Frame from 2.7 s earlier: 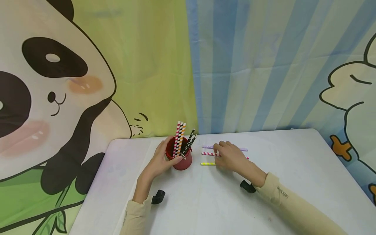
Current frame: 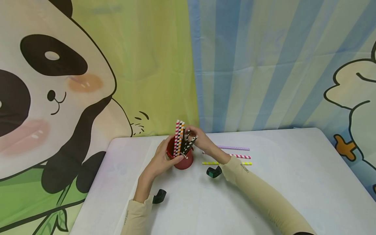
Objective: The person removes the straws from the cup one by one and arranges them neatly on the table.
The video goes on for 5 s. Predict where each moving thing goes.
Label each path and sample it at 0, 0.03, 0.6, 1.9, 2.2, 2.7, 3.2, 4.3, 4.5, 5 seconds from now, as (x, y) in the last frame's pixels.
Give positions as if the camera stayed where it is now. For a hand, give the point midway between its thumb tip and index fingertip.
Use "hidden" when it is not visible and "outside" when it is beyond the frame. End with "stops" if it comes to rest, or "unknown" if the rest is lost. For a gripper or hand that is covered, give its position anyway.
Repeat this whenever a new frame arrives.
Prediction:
orange and white striped straw: (180, 140) (180, 140) (183, 138) (190, 129) (193, 126) (203, 115) (222, 108) (229, 159) (230, 169) (228, 173)
right hand: (184, 137) (184, 137) (183, 133) (193, 121) (197, 118) (207, 109) (228, 102) (218, 160) (219, 168) (217, 173)

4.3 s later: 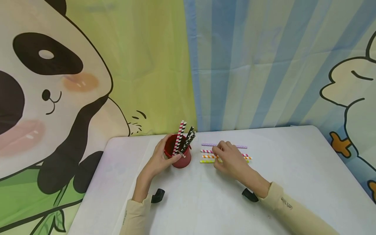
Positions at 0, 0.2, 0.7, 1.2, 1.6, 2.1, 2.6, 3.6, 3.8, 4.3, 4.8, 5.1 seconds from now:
orange and white striped straw: (226, 157) (228, 167) (225, 172) stops
right hand: (216, 158) (217, 167) (215, 172) (215, 171) (215, 171) (211, 168) (204, 155) (187, 134) (185, 134) (180, 134) stops

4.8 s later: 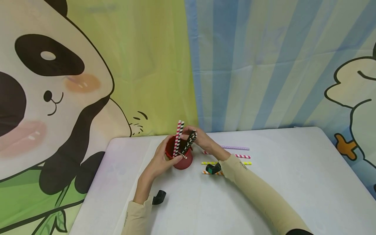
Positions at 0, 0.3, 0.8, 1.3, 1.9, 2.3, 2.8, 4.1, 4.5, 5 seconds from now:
black and white striped straw: (179, 139) (180, 139) (184, 135) (186, 130) (190, 126) (201, 114) (219, 125) (229, 181) (230, 190) (231, 188)
right hand: (179, 135) (180, 134) (184, 131) (188, 126) (194, 119) (205, 106) (216, 121) (216, 181) (219, 189) (219, 187)

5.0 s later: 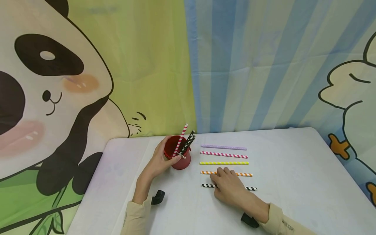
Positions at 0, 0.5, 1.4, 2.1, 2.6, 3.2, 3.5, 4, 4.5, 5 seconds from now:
right hand: (218, 187) (218, 187) (217, 189) (216, 187) (211, 178) (200, 147) (193, 131) (184, 126) stops

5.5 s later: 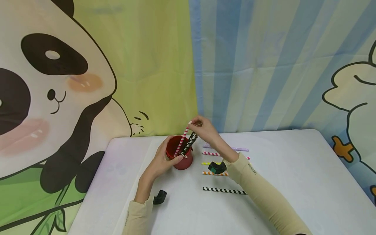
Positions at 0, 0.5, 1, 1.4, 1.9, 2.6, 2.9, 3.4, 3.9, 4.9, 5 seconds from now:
red and white striped straw: (183, 138) (184, 134) (189, 129) (191, 121) (199, 116) (216, 130) (221, 139) (228, 160) (232, 185) (237, 207) (237, 207)
right hand: (188, 125) (189, 121) (191, 115) (193, 107) (200, 98) (207, 117) (205, 134) (203, 157) (206, 183) (209, 203) (209, 203)

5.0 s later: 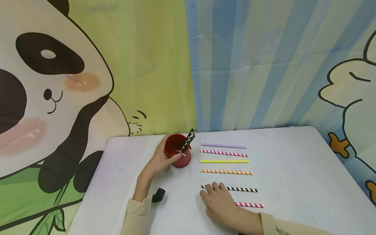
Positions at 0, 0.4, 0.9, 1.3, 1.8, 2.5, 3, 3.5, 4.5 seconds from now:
right hand: (207, 200) (207, 200) (205, 197) (202, 185) (198, 169) (195, 139) (188, 137) (186, 139) (190, 135)

